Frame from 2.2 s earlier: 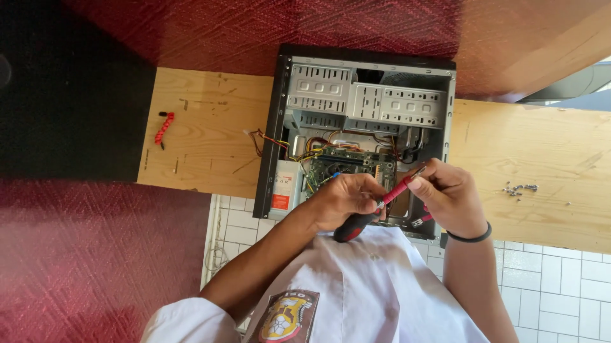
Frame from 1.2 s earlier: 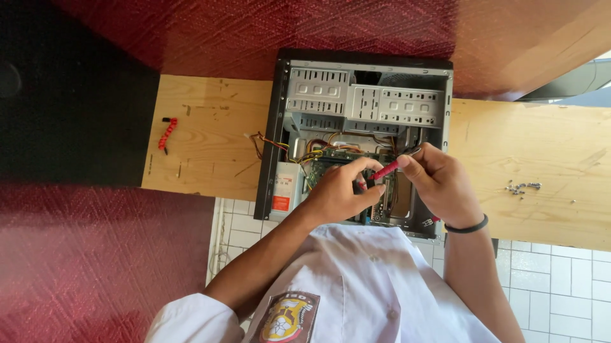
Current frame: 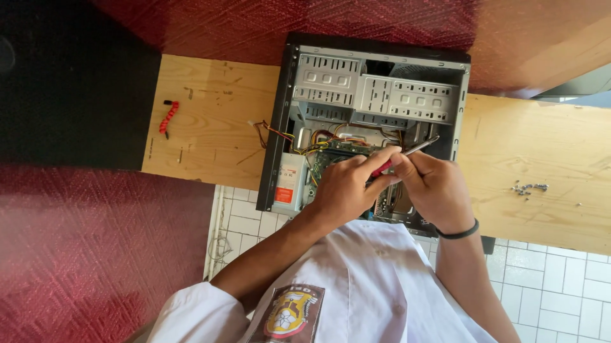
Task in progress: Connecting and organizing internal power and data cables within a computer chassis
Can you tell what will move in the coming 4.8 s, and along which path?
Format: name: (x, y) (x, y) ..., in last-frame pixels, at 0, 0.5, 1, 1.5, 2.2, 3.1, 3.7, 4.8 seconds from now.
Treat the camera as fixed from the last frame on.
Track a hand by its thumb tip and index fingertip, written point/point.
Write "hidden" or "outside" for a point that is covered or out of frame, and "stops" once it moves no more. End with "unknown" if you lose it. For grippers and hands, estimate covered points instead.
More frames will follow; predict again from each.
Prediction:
screwdriver with black and red handle: (382, 170) (380, 171) (373, 169) (372, 199) (362, 163) (361, 182) (356, 150) (374, 197)
red SATA cable with black connectors: (385, 168) (383, 171) (413, 207) (393, 164) (383, 195) (398, 161) (399, 150) (407, 161)
left hand: (393, 179)/(397, 147) (397, 181)/(401, 155) (382, 172)/(392, 157) (397, 199)/(378, 203) (374, 160)/(387, 144) (380, 184)/(391, 191) (365, 141)/(374, 124) (390, 196)/(403, 187)
right hand: (397, 157)/(410, 184) (394, 161)/(406, 186) (397, 164)/(392, 201) (436, 146)/(406, 133) (392, 168)/(384, 162) (412, 173)/(399, 147) (434, 180)/(445, 137) (426, 122)/(426, 123)

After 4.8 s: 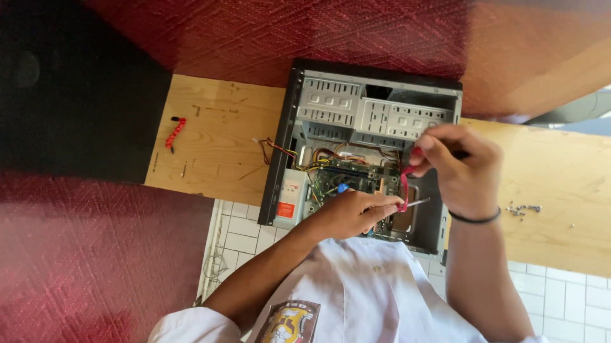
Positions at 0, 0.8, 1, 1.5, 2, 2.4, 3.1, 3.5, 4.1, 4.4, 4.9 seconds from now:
screwdriver with black and red handle: (374, 210) (355, 186) (365, 193) (368, 203) (384, 213) (354, 190) (358, 190) (361, 184) (348, 204) (354, 216) (364, 209)
red SATA cable with black connectors: (406, 175) (398, 202) (411, 207) (402, 210) (411, 178) (397, 183) (405, 181) (404, 195) (358, 200) (372, 192) (398, 177)
left hand: (389, 209)/(402, 201) (369, 162)/(362, 190) (380, 168)/(368, 200) (383, 177)/(375, 208) (411, 214)/(385, 224) (373, 168)/(358, 213) (364, 175)/(380, 157) (383, 178)/(393, 158) (368, 175)/(380, 163) (380, 190)/(389, 187) (390, 207)/(396, 213)
right hand: (422, 139)/(423, 140) (408, 233)/(420, 248) (435, 238)/(441, 261) (416, 247)/(422, 270) (399, 136)/(393, 163) (403, 185)/(400, 190) (411, 196)/(402, 212) (420, 210)/(403, 210) (394, 196)/(388, 164) (381, 185)/(379, 180) (380, 170)/(397, 185)

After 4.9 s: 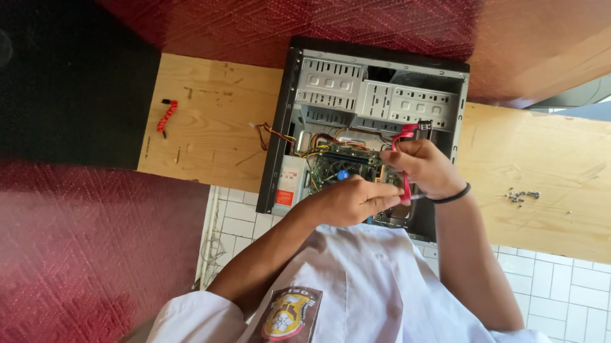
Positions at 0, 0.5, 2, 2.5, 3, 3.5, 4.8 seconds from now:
screwdriver with black and red handle: (368, 200) (346, 172) (367, 190) (364, 189) (355, 182) (368, 177) (366, 186)
red SATA cable with black connectors: (403, 167) (402, 161) (414, 163) (389, 172) (395, 160) (417, 161) (398, 168)
left hand: (394, 198)/(400, 205) (360, 153)/(375, 136) (384, 184)/(404, 170) (376, 187)/(391, 160) (367, 165)/(382, 143) (385, 170)/(404, 147) (385, 184)/(375, 185)
right hand: (384, 160)/(402, 175) (429, 178)/(425, 183) (419, 154)/(435, 147) (388, 155)/(384, 144) (403, 189)/(396, 206) (432, 194)/(418, 194) (407, 176)/(415, 165)

